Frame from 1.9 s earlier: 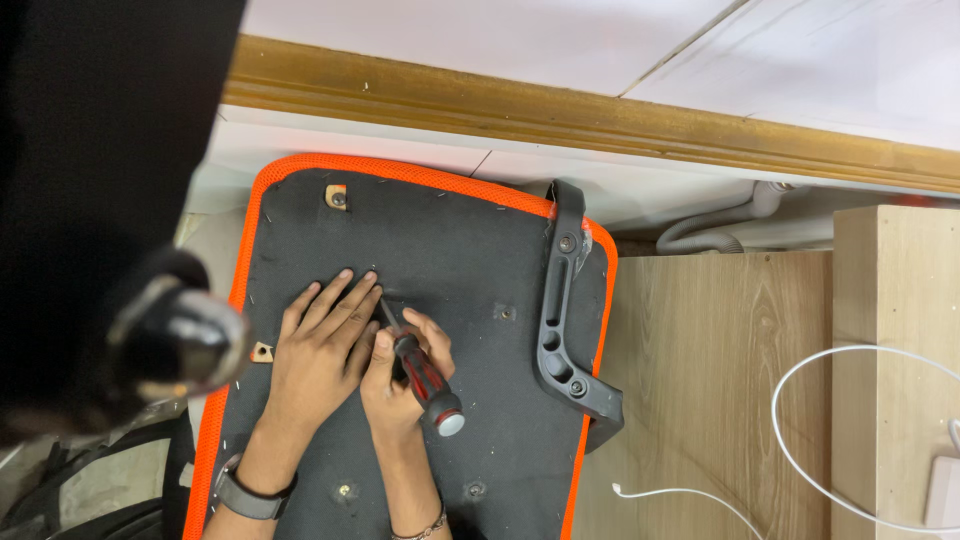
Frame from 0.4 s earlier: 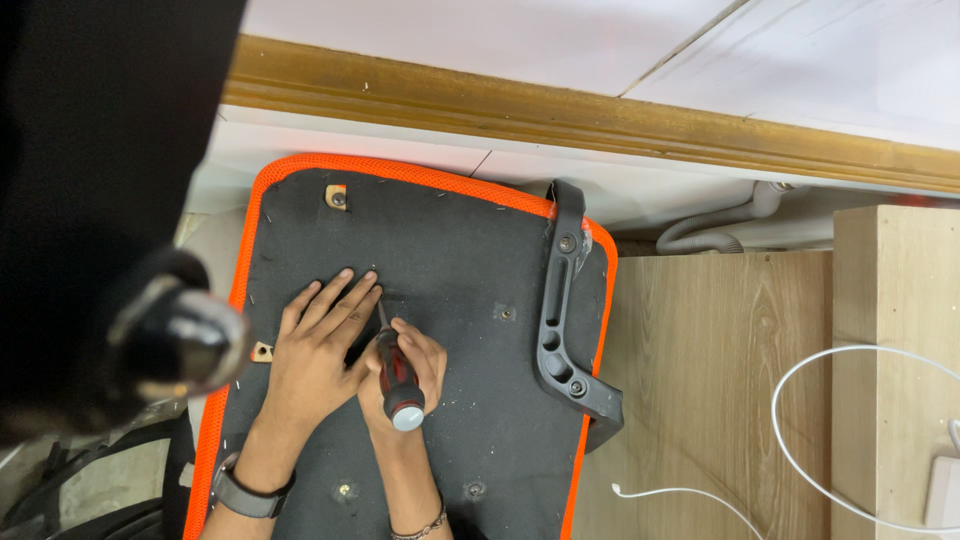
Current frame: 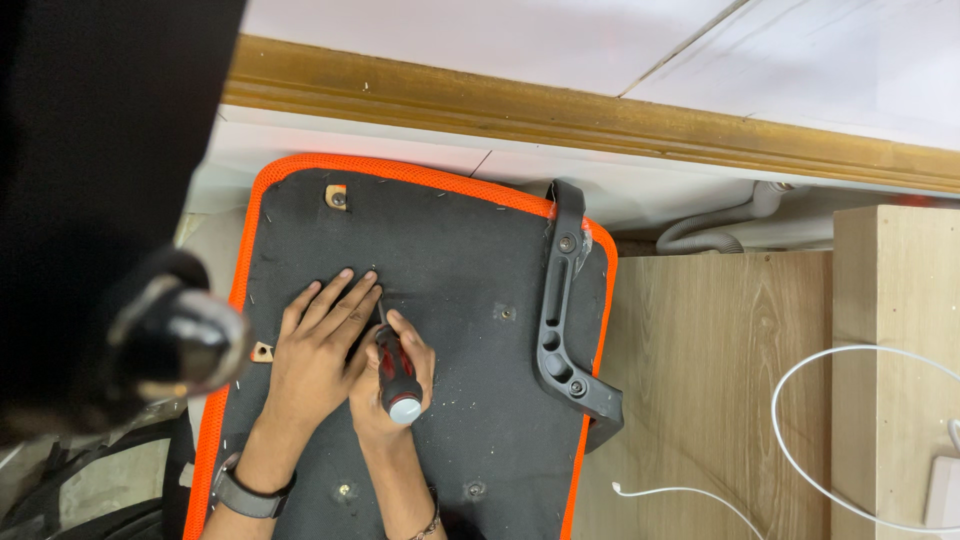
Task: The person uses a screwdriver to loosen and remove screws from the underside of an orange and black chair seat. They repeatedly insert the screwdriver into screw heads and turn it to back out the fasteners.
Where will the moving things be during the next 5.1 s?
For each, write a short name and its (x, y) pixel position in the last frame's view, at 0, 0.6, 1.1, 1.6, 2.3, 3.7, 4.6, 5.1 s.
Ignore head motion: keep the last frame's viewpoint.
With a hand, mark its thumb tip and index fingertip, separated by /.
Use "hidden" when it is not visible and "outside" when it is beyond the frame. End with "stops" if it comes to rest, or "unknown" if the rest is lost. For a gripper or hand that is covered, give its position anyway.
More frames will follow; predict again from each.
red and black screwdriver: (393, 361) (390, 370) (376, 371) (398, 363) (397, 364) (439, 359) (424, 361) (413, 352)
right hand: (371, 346)/(407, 332) (362, 343)/(403, 343) (347, 343)/(391, 345) (375, 346)/(406, 333) (372, 345)/(407, 317) (417, 354)/(433, 321) (400, 350)/(422, 325) (388, 345)/(423, 323)

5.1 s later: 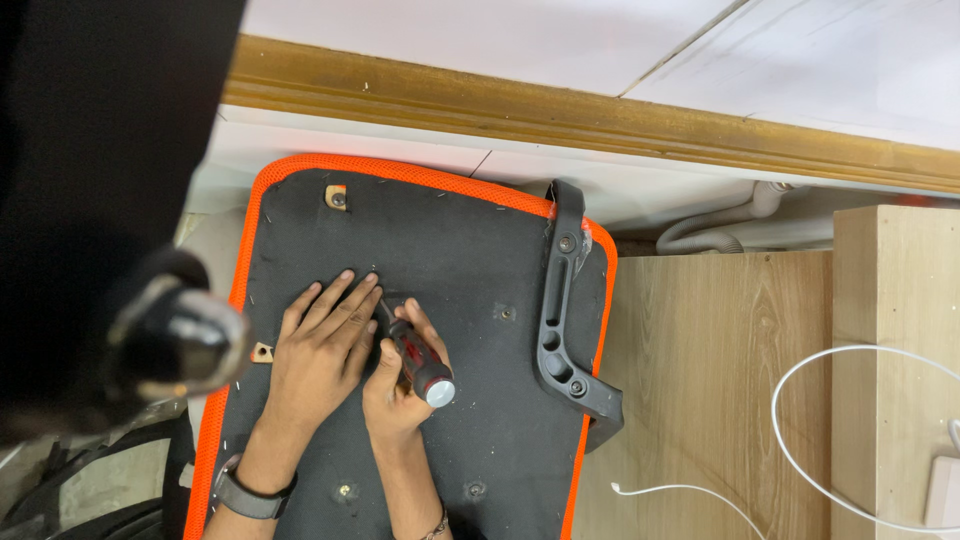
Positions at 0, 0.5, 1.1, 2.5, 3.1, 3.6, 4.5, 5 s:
red and black screwdriver: (413, 351) (413, 356) (404, 364) (434, 362) (420, 362) (403, 377) (406, 368) (407, 364)
right hand: (388, 344)/(423, 322) (388, 342)/(439, 348) (367, 347)/(409, 334) (400, 348)/(431, 318) (396, 357)/(456, 335) (367, 355)/(400, 336) (378, 347)/(402, 330) (379, 345)/(405, 326)

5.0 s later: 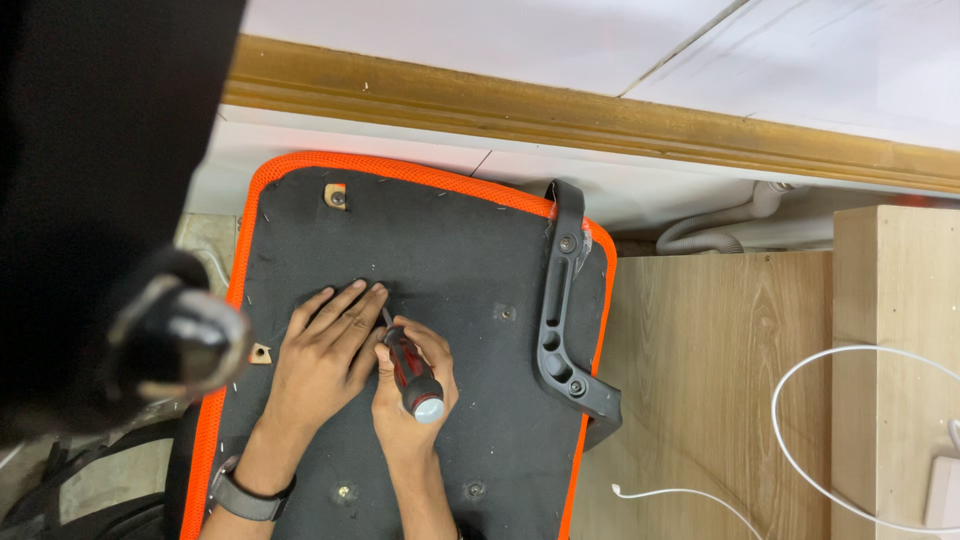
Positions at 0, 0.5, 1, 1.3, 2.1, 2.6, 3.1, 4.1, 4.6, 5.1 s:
red and black screwdriver: (406, 363) (418, 357) (420, 348) (427, 355) (430, 366) (431, 360) (431, 357) (443, 357) (435, 356) (422, 354)
right hand: (379, 344)/(405, 325) (398, 350)/(422, 320) (396, 343)/(412, 316) (396, 340)/(427, 305) (399, 349)/(417, 313) (397, 343)/(419, 315) (401, 346)/(418, 314) (411, 345)/(436, 315) (415, 357)/(451, 311) (402, 351)/(439, 323)

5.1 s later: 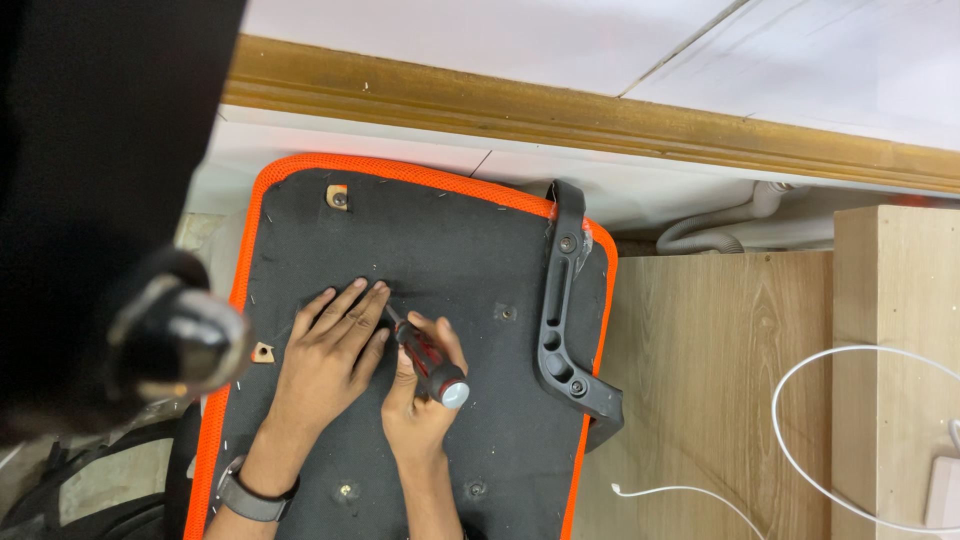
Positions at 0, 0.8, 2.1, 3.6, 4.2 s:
red and black screwdriver: (423, 354) (421, 360) (417, 368) (507, 327) (716, 456)
right hand: (403, 351)/(440, 323) (394, 349)/(425, 322) (386, 347)/(408, 326) (459, 339)/(471, 322) (622, 509)/(564, 464)

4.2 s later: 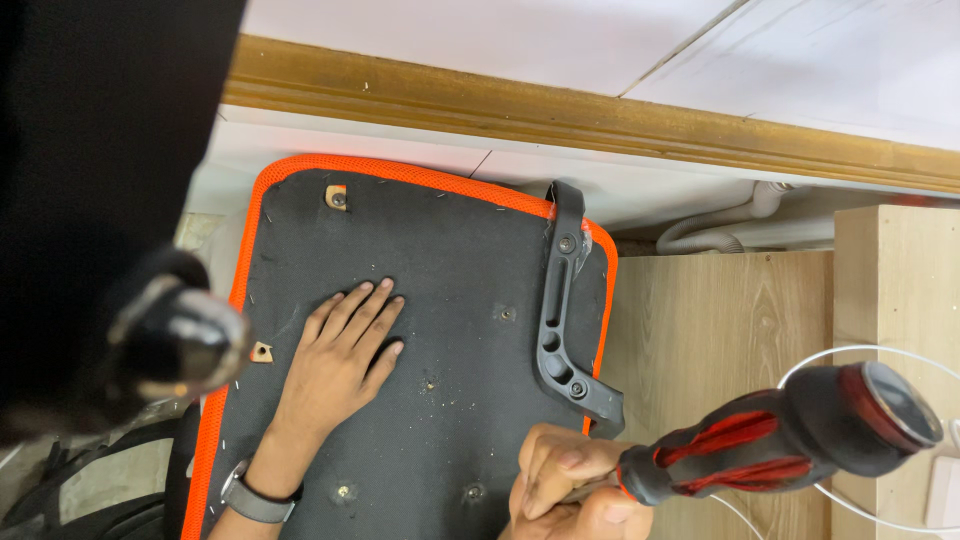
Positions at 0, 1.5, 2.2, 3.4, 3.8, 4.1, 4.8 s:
red and black screwdriver: (720, 455) (448, 291) (452, 289) (445, 423) (444, 346) (443, 349) (609, 532)
right hand: (627, 507)/(569, 463) (433, 338)/(423, 354) (408, 324)/(403, 316) (375, 400)/(373, 406) (407, 335)/(398, 327) (412, 338)/(404, 334) (571, 520)/(562, 488)

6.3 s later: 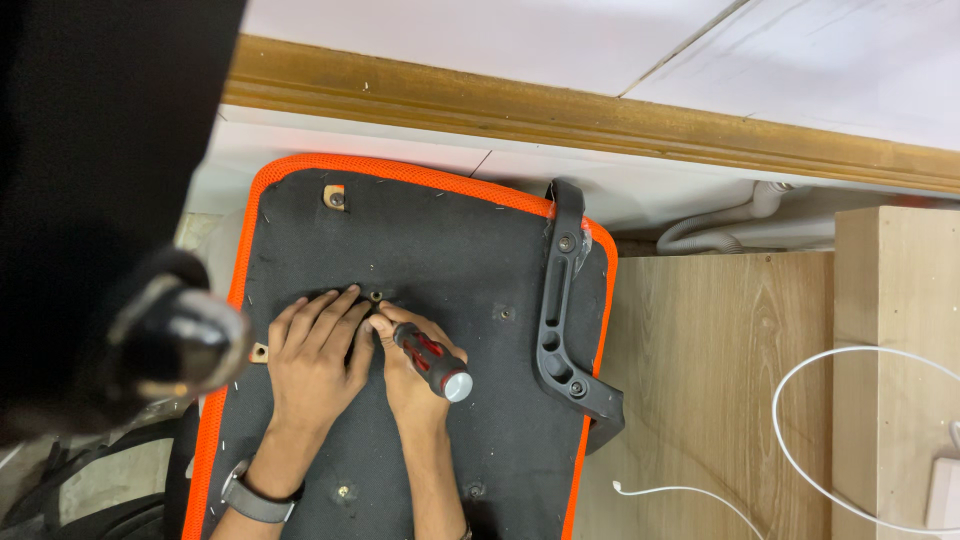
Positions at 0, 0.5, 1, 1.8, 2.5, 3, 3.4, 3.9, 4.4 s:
red and black screwdriver: (420, 353) (426, 346) (417, 356) (423, 362) (440, 350) (420, 367) (419, 366) (415, 371) (425, 377)
left hand: (365, 323)/(362, 300) (374, 325)/(373, 295) (377, 331)/(376, 289) (381, 328)/(376, 286) (378, 331)/(349, 272) (369, 335)/(380, 296) stops
right hand: (376, 319)/(388, 309) (384, 312)/(391, 303) (371, 313)/(381, 298) (435, 396)/(472, 389) (459, 380)/(494, 384) (418, 401)/(463, 411) (433, 409)/(453, 408) (415, 405)/(441, 413) (396, 364)/(428, 347)

